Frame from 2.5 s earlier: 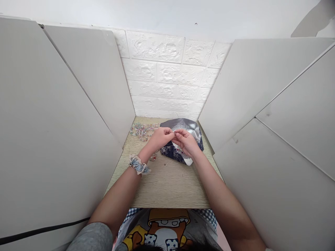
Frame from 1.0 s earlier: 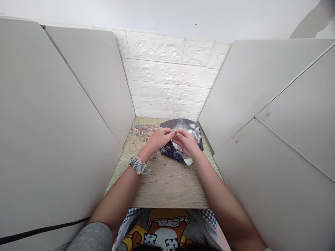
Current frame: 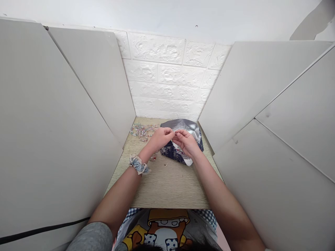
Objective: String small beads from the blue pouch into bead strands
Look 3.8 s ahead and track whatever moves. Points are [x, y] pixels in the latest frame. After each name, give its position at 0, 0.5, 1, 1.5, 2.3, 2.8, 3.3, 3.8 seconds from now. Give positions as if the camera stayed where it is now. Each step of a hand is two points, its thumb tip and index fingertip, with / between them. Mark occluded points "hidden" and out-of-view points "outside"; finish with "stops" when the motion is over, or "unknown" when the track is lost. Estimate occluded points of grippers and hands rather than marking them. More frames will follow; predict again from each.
bead strand on clear thread: [154, 158] [154, 157] [154, 157] [154, 157] [154, 155] [154, 153] [154, 150] [154, 150]
left hand: [175, 134]/[171, 140] [175, 134]/[171, 140] [175, 134]/[170, 140] [175, 134]/[171, 140] [178, 132]/[175, 140] [172, 132]/[170, 139] [163, 127]/[166, 131] [170, 132]/[169, 139]
right hand: [177, 134]/[177, 133] [176, 135]/[176, 134] [177, 134]/[177, 133] [176, 135]/[176, 134] [177, 135]/[178, 134] [200, 124]/[198, 127] [204, 124]/[204, 127] [173, 136]/[171, 141]

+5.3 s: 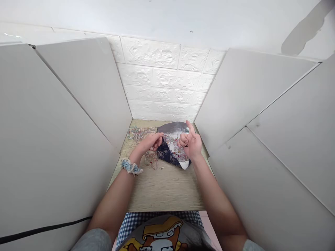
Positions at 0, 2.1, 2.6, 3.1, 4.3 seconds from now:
left hand: [164, 134]/[160, 147] [156, 145]/[160, 149] [155, 146]/[158, 150] [152, 151]/[155, 154] [137, 177]/[141, 181]

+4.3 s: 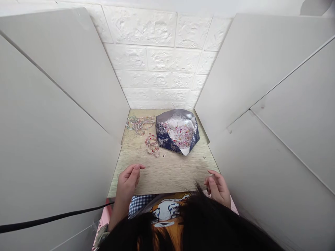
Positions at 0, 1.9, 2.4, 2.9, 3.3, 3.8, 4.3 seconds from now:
bead strand on clear thread: [152, 145] [157, 153] [155, 152] [152, 144] stops
left hand: [139, 165]/[143, 169] [171, 130]/[172, 136] [174, 134]/[175, 141] [172, 132]/[172, 139] [174, 132]/[175, 136] [171, 134]/[174, 137] [171, 134]/[174, 138]

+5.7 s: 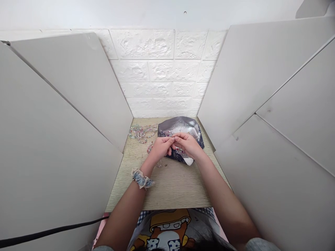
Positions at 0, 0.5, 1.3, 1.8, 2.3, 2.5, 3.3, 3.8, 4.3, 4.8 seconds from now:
left hand: [175, 138]/[175, 148] [174, 137]/[174, 147] [174, 141]/[173, 147] [164, 143]/[166, 147] [156, 141]/[164, 143] [155, 133]/[160, 142] [177, 138]/[180, 138] [174, 136]/[173, 140] [170, 138]/[170, 140] [171, 137]/[170, 141]
right hand: [174, 138]/[173, 137] [175, 139]/[174, 139] [181, 135]/[178, 137] [200, 128]/[201, 129] [199, 129]/[200, 130] [197, 127]/[199, 129] [179, 139]/[177, 141] [182, 137]/[178, 139] [180, 139]/[175, 139] [179, 139]/[176, 142]

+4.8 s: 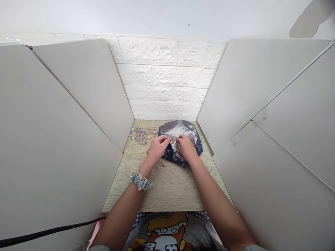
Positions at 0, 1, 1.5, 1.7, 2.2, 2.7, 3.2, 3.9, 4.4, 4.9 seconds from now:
right hand: [178, 142]/[176, 145] [175, 138]/[174, 139] [174, 138]/[174, 139] [173, 139]/[173, 139] [174, 140]/[174, 141] [175, 139]/[173, 140] [176, 139]/[174, 142] [193, 132]/[189, 133] [180, 136]/[177, 138] [183, 143]/[179, 143]

